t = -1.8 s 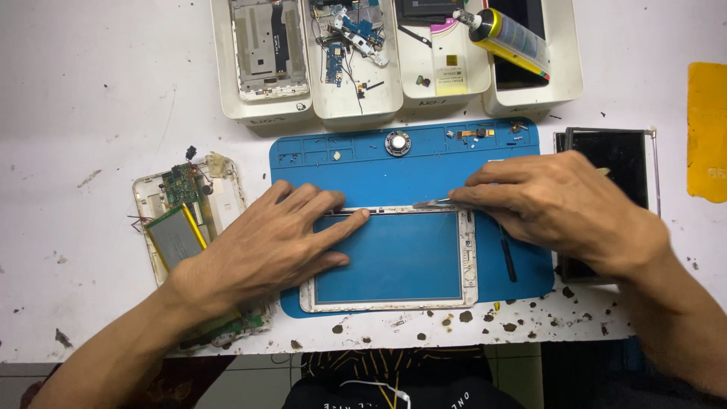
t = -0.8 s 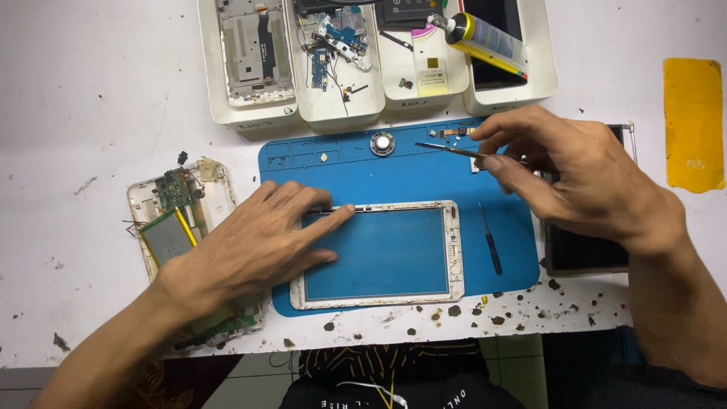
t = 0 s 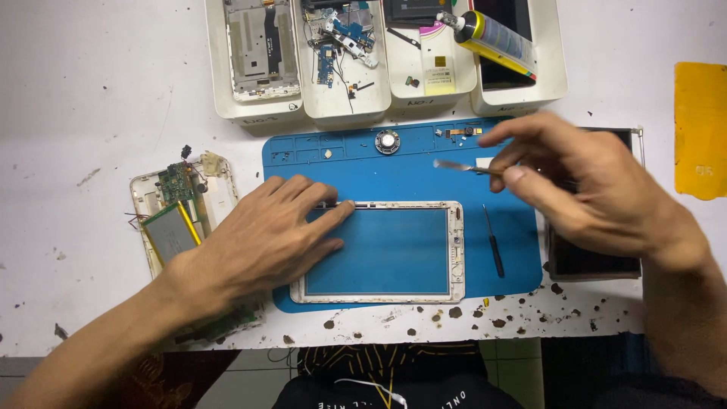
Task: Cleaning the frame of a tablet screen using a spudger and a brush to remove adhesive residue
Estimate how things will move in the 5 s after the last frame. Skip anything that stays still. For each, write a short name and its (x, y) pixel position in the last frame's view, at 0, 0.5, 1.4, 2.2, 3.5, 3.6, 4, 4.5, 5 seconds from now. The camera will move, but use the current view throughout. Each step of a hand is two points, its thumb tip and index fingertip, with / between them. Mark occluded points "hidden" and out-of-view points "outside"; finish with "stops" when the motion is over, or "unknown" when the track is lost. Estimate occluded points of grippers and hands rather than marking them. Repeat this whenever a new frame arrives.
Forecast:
long metal spudger: (525, 177) (487, 185) (487, 195) (490, 194) (487, 192) (490, 194) (486, 193) (485, 194) (475, 191)
left hand: (341, 243)/(345, 208) (362, 262)/(367, 211) (361, 264)/(374, 213) stops
right hand: (512, 176)/(485, 143) (435, 203)/(405, 183) (461, 210)/(407, 193) (458, 210)/(410, 196) (457, 211)/(405, 196) (456, 211)/(407, 196) (455, 213)/(405, 195) (450, 211)/(404, 196) (451, 204)/(396, 192)

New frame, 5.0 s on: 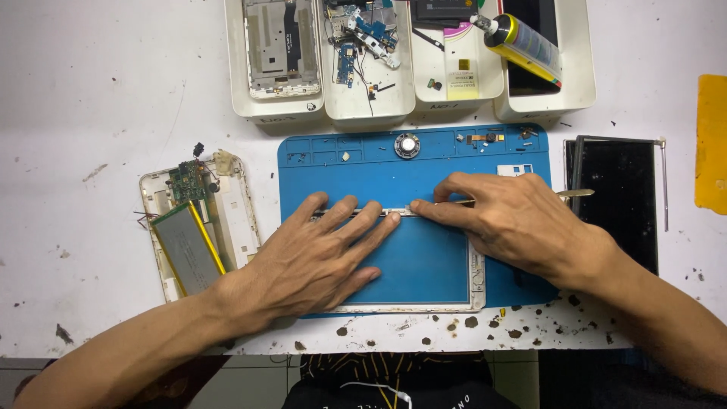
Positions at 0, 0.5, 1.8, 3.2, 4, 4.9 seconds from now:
long metal spudger: (496, 200) (499, 198) (481, 193) (463, 197) (470, 195) (450, 196)
left hand: (380, 274)/(393, 219) (378, 274)/(393, 219) (327, 225)/(337, 215) (337, 224)/(343, 216) stops
right hand: (470, 211)/(415, 198) (467, 210)/(418, 199) (446, 211)/(405, 197) (441, 203)/(389, 200) (446, 202)/(397, 201) (407, 209)/(374, 200)

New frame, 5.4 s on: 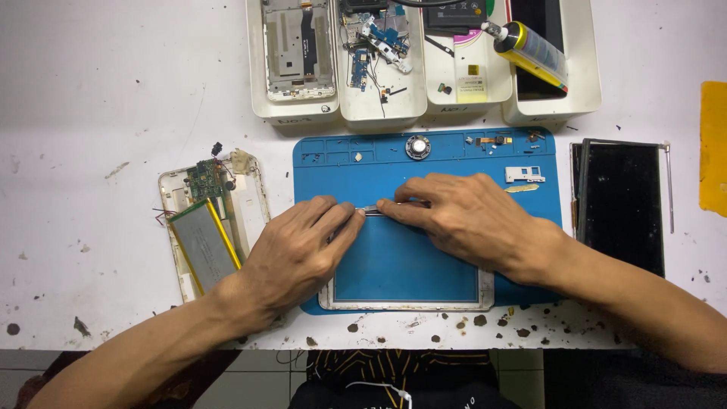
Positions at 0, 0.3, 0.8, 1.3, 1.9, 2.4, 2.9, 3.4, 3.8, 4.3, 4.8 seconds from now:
white tablet screen frame: (406, 258) (404, 258) (407, 257) (406, 257) (405, 258) (405, 258) (405, 259) (413, 260) (411, 264) (396, 257) (389, 268)
long metal spudger: (451, 199) (458, 196) (459, 202) (462, 200) (462, 197) (456, 199) (461, 196) (454, 196) (560, 241) (557, 300) (583, 294)
left hand: (350, 219)/(357, 213) (346, 218)/(355, 212) (344, 224)/(358, 220) (343, 225)/(357, 221) (346, 224)/(357, 222) (346, 225)/(356, 223) (346, 226)/(356, 224) (345, 223)/(362, 219) (341, 262)/(335, 214) (331, 277)/(357, 239) (384, 301)/(385, 230)
right hand: (428, 208)/(378, 199) (432, 206)/(386, 199) (425, 205)/(399, 215) (421, 206)/(400, 214) (425, 203)/(397, 212) (425, 206)/(394, 212) (427, 203)/(395, 213) (419, 201)/(385, 209) (478, 253)/(472, 211) (478, 309)/(469, 264) (567, 297)/(515, 250)

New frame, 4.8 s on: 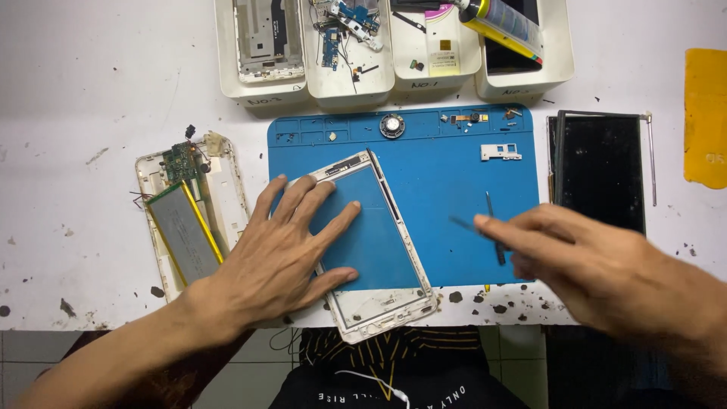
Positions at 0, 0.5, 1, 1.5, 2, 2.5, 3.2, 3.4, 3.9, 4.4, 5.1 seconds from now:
white tablet screen frame: (361, 243) (354, 257) (354, 255) stops
long metal spudger: (551, 261) (576, 208) (472, 107) (464, 108) (467, 107) (465, 108) (461, 114) (457, 115) (451, 109) (469, 102) (466, 103)
left hand: (357, 276)/(357, 205) (369, 279)/(380, 201) (380, 271)/(405, 204) (380, 267)/(403, 217) stops
right hand: (538, 267)/(482, 219) (537, 236)/(547, 183) (422, 170)/(423, 159) (413, 173)/(422, 161) (414, 172)/(423, 160) (415, 174)/(422, 162) (412, 183)/(417, 170) (411, 184)/(416, 171) (408, 178)/(416, 166) (414, 165)/(422, 153) (414, 169)/(422, 157)

